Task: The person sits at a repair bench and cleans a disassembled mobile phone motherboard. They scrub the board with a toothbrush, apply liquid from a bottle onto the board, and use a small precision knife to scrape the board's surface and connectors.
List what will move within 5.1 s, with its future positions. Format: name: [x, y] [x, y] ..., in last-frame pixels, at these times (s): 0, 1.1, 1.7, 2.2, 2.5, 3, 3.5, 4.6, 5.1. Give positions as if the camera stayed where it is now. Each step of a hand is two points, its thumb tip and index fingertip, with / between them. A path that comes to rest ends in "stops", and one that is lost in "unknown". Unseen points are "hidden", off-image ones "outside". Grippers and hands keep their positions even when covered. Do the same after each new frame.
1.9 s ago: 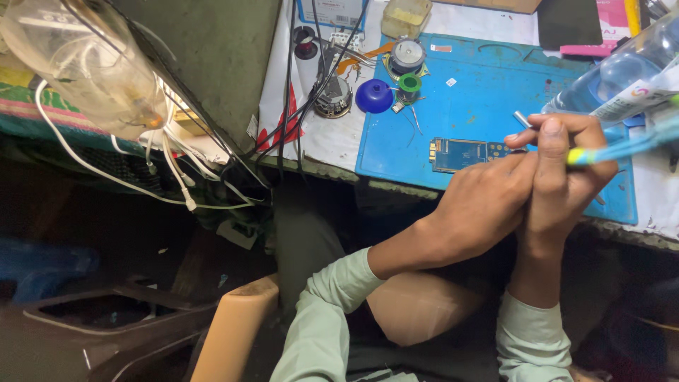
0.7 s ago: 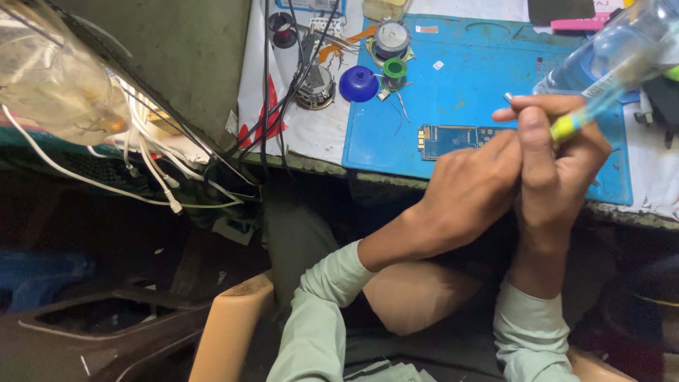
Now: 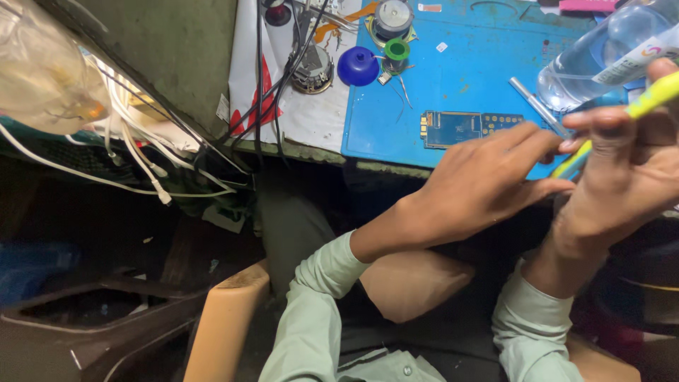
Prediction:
blue and yellow toothbrush: [640, 107] [613, 169] [643, 142] [593, 138] [515, 153] [512, 169] [477, 186] [462, 190] [505, 191]
blue phone motherboard: [472, 128] [472, 128] [476, 133] [460, 102] [459, 108] [462, 104] [464, 105] [457, 104] [452, 96]
left hand: [565, 192]/[552, 156] [509, 235]/[506, 219] [445, 152]/[441, 119] [440, 128]/[441, 89] [437, 130]/[437, 118] [451, 137]/[443, 112] [434, 146]/[436, 115] [428, 149]/[446, 87] [426, 168]/[424, 47]
right hand: [613, 115]/[639, 85] [547, 144]/[563, 113] [558, 124]/[573, 111] [561, 145]/[570, 118] [491, 163]/[510, 128] [501, 162]/[508, 160] [474, 177]/[480, 179] [466, 173]/[471, 179] [502, 179]/[502, 186]

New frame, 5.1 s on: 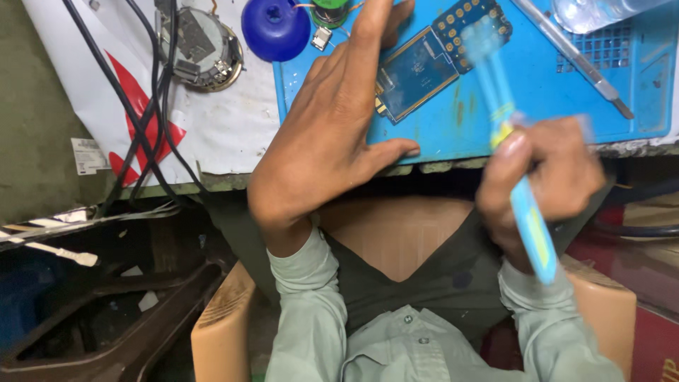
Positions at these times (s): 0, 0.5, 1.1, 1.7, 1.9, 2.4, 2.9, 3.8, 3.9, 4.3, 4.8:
blue and yellow toothbrush: [511, 154] [449, 192] [471, 151] [474, 129] [499, 116] [476, 157] [517, 130] [486, 170] [514, 142] [461, 187] [508, 175]
blue phone motherboard: [438, 60] [437, 55] [440, 61] [435, 64] [436, 68] [436, 63] [434, 70] [432, 85] [420, 83] [438, 74] [441, 75]
left hand: [410, 152]/outside [401, 132]/outside [402, 130]/[393, 27] [406, 127]/[389, 26] [404, 129]/[398, 43] [408, 127]/[399, 46] [403, 139]/[393, 29] [380, 100]/[378, 53] [368, 74]/[371, 47] [376, 60]/[380, 42] [383, 68]/[383, 44]
right hand: [507, 139]/[508, 146] [462, 183]/[462, 183] [472, 128]/[470, 124] [465, 106]/[468, 94] [481, 106]/[483, 97] [479, 147]/[481, 147] [489, 133]/[488, 125] [488, 158]/[483, 151] [498, 145]/[488, 140] [461, 162]/[453, 152] [499, 145]/[494, 138]

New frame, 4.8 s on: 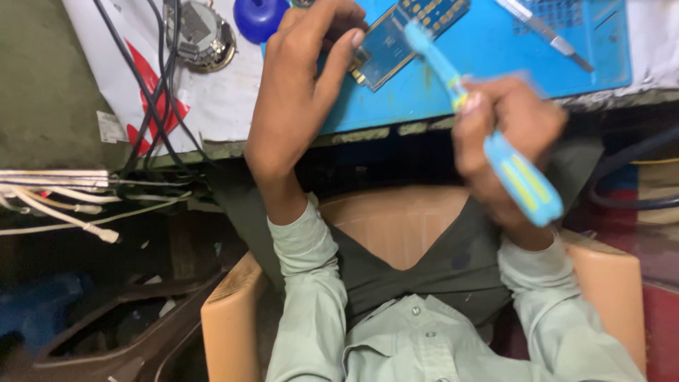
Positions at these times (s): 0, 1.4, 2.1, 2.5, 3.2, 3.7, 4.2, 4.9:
blue and yellow toothbrush: [477, 122] [446, 149] [484, 125] [583, 35] [520, 39] stops
blue phone motherboard: [405, 34] [404, 31] [404, 30] [429, 40] [424, 55] [426, 49] [429, 52] [427, 60]
metal precision knife: [534, 21] [534, 21] [534, 21] [534, 21] [557, 16] [570, 14] [518, 35] [584, 81]
left hand: [357, 36]/[355, 15] [369, 41]/[358, 14] [377, 73]/[363, 23] [391, 84]/[384, 43] [402, 103]/[406, 33] [402, 116]/[396, 79] [403, 115]/[401, 62] [399, 122]/[398, 90]
right hand: [468, 98]/[465, 94] [436, 132]/[434, 121] [483, 103]/[482, 96] [612, 67]/[574, 35] [556, 54]/[547, 34] [595, 40]/[595, 37] [539, 67]/[536, 51] [568, 120]/[568, 95]

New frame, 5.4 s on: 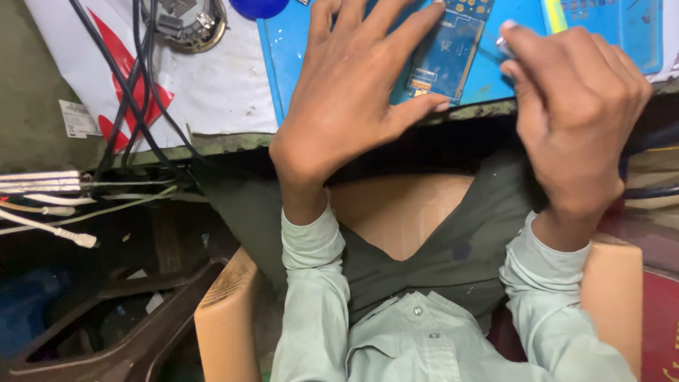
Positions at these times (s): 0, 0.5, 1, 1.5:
right hand: [538, 89]/[542, 53] [527, 86]/[518, 62] [524, 95]/[515, 74] [519, 89]/[510, 67]

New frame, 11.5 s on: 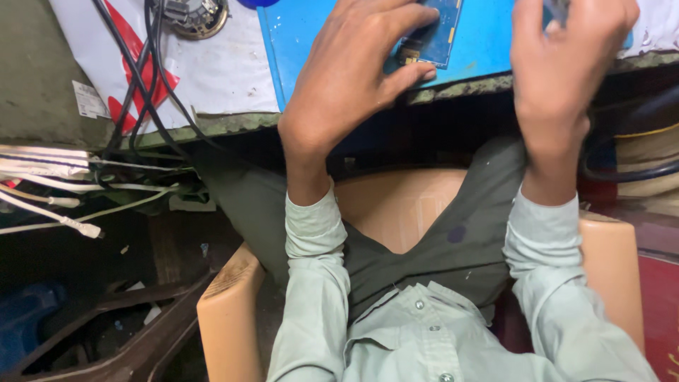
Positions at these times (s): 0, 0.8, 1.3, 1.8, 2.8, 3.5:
blue phone motherboard: [436, 25] [446, 43] [447, 47] [433, 44] [439, 46] [439, 42]
metal precision knife: [556, 13] [513, 73] [509, 66] [501, 74] [506, 55] [505, 51]
left hand: [425, 72]/[424, 12] [427, 87]/[423, 14] [433, 82]/[412, 44] [435, 70]/[413, 35] [425, 86]/[424, 72] [432, 83]/[427, 68]
right hand: [532, 5]/[551, 8] [489, 96]/[475, 78] [496, 99]/[485, 81] [474, 91]/[468, 77] [483, 64]/[470, 50] [488, 75]/[481, 61]

